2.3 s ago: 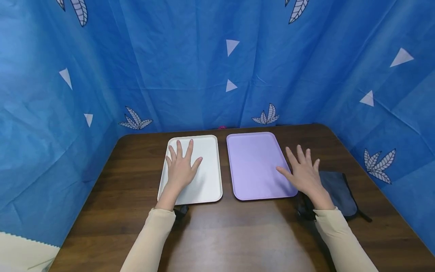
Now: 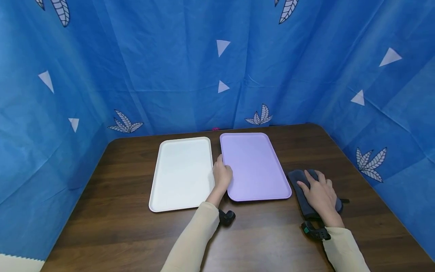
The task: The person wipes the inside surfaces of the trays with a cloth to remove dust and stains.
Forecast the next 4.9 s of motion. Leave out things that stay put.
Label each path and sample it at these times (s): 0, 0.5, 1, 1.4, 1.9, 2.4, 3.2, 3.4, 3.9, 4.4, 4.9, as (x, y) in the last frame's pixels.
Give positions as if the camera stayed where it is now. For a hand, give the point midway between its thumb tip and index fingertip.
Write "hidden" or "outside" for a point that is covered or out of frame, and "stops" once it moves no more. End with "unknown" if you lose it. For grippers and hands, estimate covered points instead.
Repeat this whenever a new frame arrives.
purple plastic tray: (251, 165) (253, 165) (251, 165) (246, 162) stops
dark grey cloth: (313, 193) (314, 193) (313, 193) (313, 191) (315, 171) (286, 137) (266, 130) (264, 130) (250, 132) (236, 135) (229, 139)
left hand: (223, 161) (225, 159) (223, 158) (215, 156) (208, 152) (212, 153) stops
right hand: (304, 178) (304, 179) (305, 178) (309, 175) (318, 152) (288, 114) (264, 107) (259, 108) (245, 110) (228, 113) (218, 117)

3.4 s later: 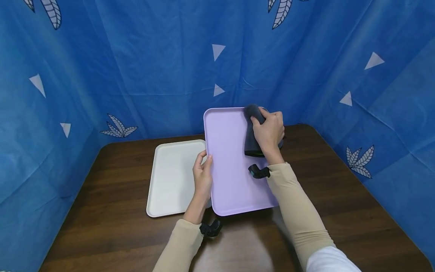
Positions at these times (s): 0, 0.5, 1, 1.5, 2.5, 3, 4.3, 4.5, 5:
dark grey cloth: (262, 131) (249, 134) (236, 137) (229, 141) (256, 138) (261, 139) (232, 149) (231, 152) (237, 151)
right hand: (256, 110) (242, 112) (226, 115) (216, 120) (247, 118) (257, 118) (221, 129) (218, 131) (224, 133)

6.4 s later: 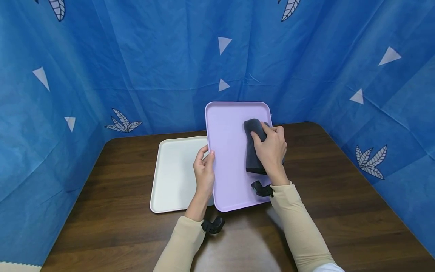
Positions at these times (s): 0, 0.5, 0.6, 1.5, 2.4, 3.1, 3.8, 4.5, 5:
dark grey cloth: (262, 147) (245, 151) (242, 153) (242, 154) (269, 152) (252, 154) (232, 158) (246, 157) (264, 156)
right hand: (256, 126) (235, 131) (231, 132) (230, 135) (262, 132) (243, 133) (219, 138) (233, 138) (255, 136)

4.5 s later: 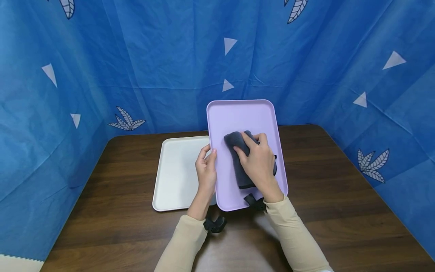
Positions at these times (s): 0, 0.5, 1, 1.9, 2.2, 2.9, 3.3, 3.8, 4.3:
dark grey cloth: (250, 159) (268, 158) (271, 158) (248, 162) (238, 166) (247, 167) (263, 164) (273, 161) (270, 162)
right hand: (238, 140) (259, 138) (265, 138) (237, 142) (224, 147) (232, 149) (250, 145) (265, 141) (261, 142)

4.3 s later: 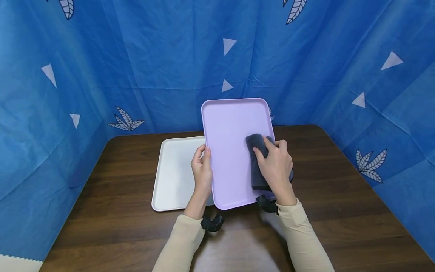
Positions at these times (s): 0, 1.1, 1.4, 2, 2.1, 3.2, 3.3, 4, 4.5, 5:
dark grey cloth: (268, 162) (237, 173) (238, 173) (255, 169) (260, 168) (262, 169) (260, 170) (238, 175) (238, 177) (251, 174)
right hand: (259, 143) (220, 155) (222, 155) (242, 151) (247, 150) (252, 149) (250, 150) (222, 158) (221, 160) (235, 157)

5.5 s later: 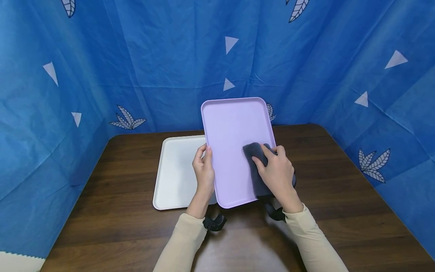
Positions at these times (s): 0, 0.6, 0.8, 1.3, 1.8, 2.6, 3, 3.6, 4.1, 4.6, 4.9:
dark grey cloth: (268, 170) (270, 170) (266, 171) (250, 176) (240, 181) (253, 182) (267, 176) (272, 175) (264, 179) (250, 187) (242, 192)
right hand: (258, 152) (261, 151) (257, 152) (238, 158) (223, 166) (237, 166) (254, 160) (263, 157) (253, 163) (235, 171) (226, 176)

